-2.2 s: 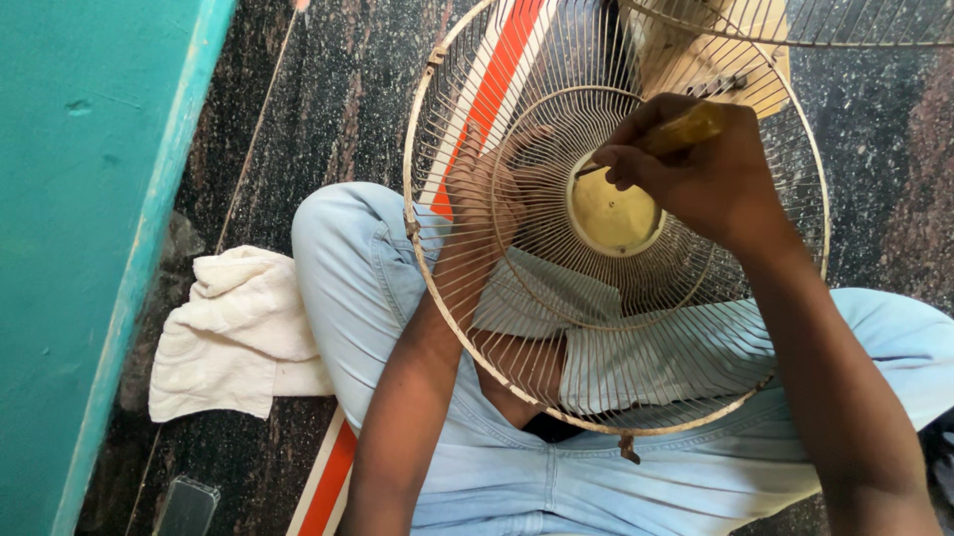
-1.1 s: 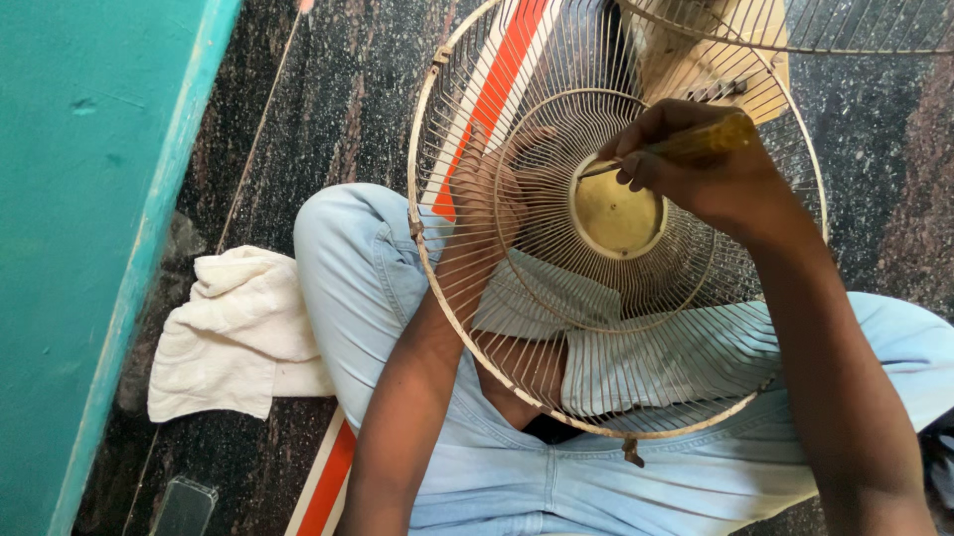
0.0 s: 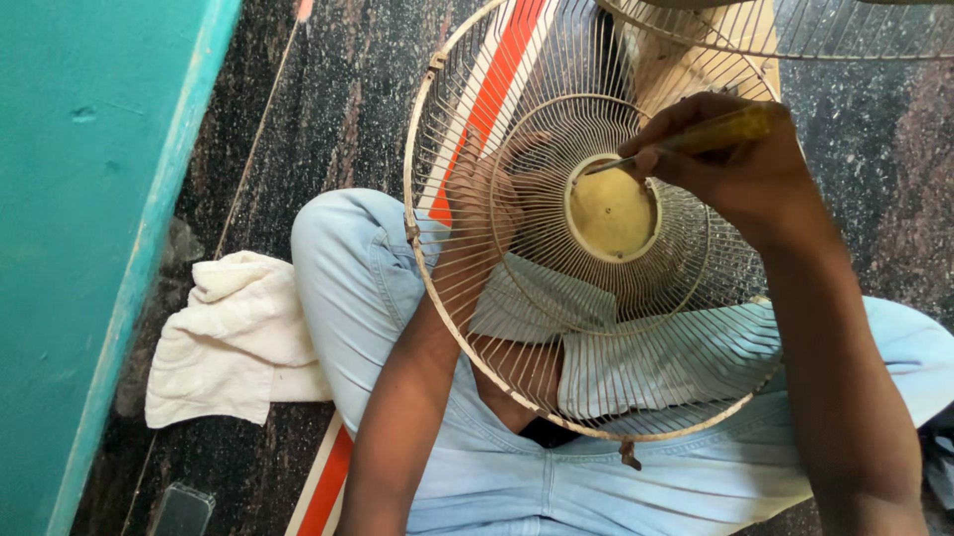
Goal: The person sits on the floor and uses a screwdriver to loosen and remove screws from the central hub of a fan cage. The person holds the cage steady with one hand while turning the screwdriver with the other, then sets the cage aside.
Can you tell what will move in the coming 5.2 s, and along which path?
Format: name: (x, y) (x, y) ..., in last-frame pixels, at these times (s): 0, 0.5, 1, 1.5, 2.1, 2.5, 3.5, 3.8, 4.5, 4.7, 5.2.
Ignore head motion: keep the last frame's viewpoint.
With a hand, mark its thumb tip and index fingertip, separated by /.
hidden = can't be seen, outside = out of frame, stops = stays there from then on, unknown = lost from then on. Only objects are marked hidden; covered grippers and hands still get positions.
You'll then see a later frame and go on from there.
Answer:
round wire fan cage: (613, 210) (613, 209) (613, 207) (613, 207) (603, 220) (597, 226) (592, 225) (593, 223) (597, 231) stops
yellow-handled screwdriver: (678, 144) (668, 147) (666, 147) (663, 154) (644, 182) (638, 186) (615, 193) (614, 192) (604, 169) (612, 167) (591, 158)
left hand: (473, 136)/(540, 134) (468, 141)/(535, 143) (475, 134)/(507, 114) (486, 151)/(529, 143) (355, 96)/(382, 86) (556, 185)/(552, 172) (544, 183)/(547, 170) (544, 183)/(549, 170) (559, 183)/(562, 166) (559, 184)/(563, 166) (553, 178)/(553, 162)
right hand: (641, 162)/(643, 148) (631, 163)/(634, 143) (632, 165)/(635, 144) (628, 165)/(630, 148) (618, 176)/(620, 164) (619, 181)/(620, 167) (592, 197)/(606, 172) (589, 197)/(607, 170) (582, 182)/(612, 130) (589, 174)/(628, 136) (595, 161)/(605, 111)

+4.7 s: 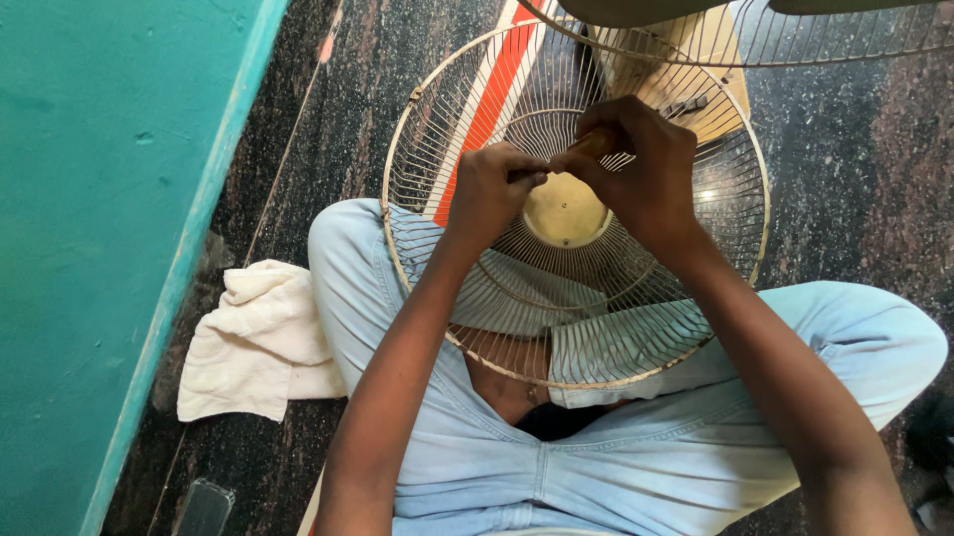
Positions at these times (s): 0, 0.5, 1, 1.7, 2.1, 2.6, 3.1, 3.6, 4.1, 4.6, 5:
round wire fan cage: (568, 205) (568, 208) (567, 207) (567, 203) (570, 207) (571, 198) (574, 190) (584, 193) (538, 211) (541, 198) (546, 199)
yellow-handled screwdriver: (578, 152) (559, 144) (552, 141) (547, 150) (558, 147) (588, 136) (609, 156) (606, 212) (571, 255) (569, 209) (580, 206)
left hand: (543, 179)/(545, 162) (538, 174)/(537, 159) (534, 173)/(534, 157) (535, 174)/(534, 160) (396, 132)/(378, 114) (360, 120)/(415, 133) (364, 173)/(455, 127) (441, 291)/(449, 190) (553, 387)/(441, 189) (478, 368)/(440, 188) (530, 364)/(455, 234)
right hand: (560, 159)/(589, 123) (564, 148)/(565, 102) (567, 148)/(558, 96) (562, 149)/(541, 104) (576, 149)/(562, 100) (599, 139)/(614, 93) (630, 167)/(629, 129) (617, 237)/(618, 219) (576, 274)/(572, 241) (579, 227)/(573, 196) (591, 224)/(579, 194)

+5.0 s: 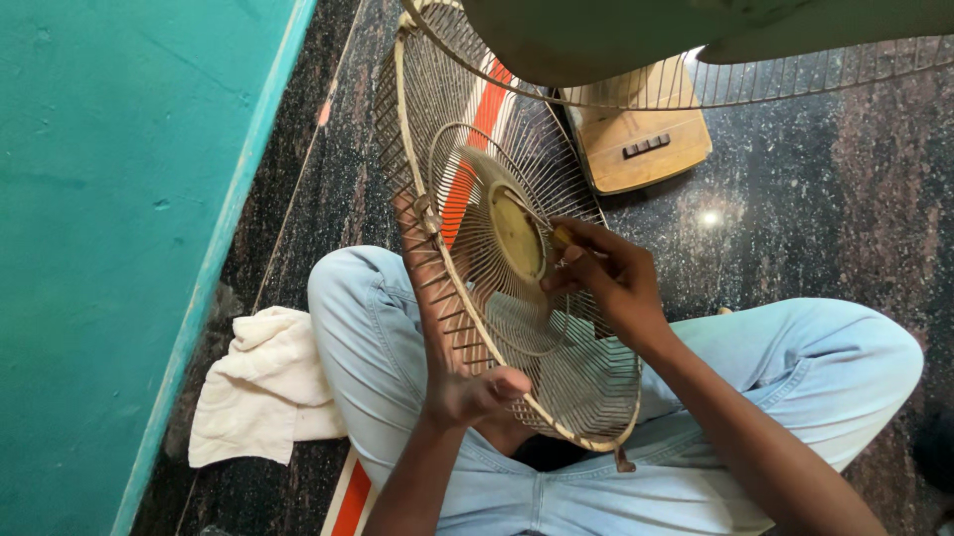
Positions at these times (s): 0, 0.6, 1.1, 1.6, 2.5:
yellow-handled screwdriver: (558, 235) (554, 235) (555, 234) (566, 215) (574, 209)
left hand: (516, 394)/(439, 271) (505, 390)/(434, 246) (515, 380)/(436, 236) (515, 371)/(430, 219) (517, 378)/(445, 221)
right hand: (569, 252)/(555, 224) (567, 252)/(552, 224) (572, 249)/(553, 224) (584, 232)/(563, 207) (605, 230)/(565, 199)

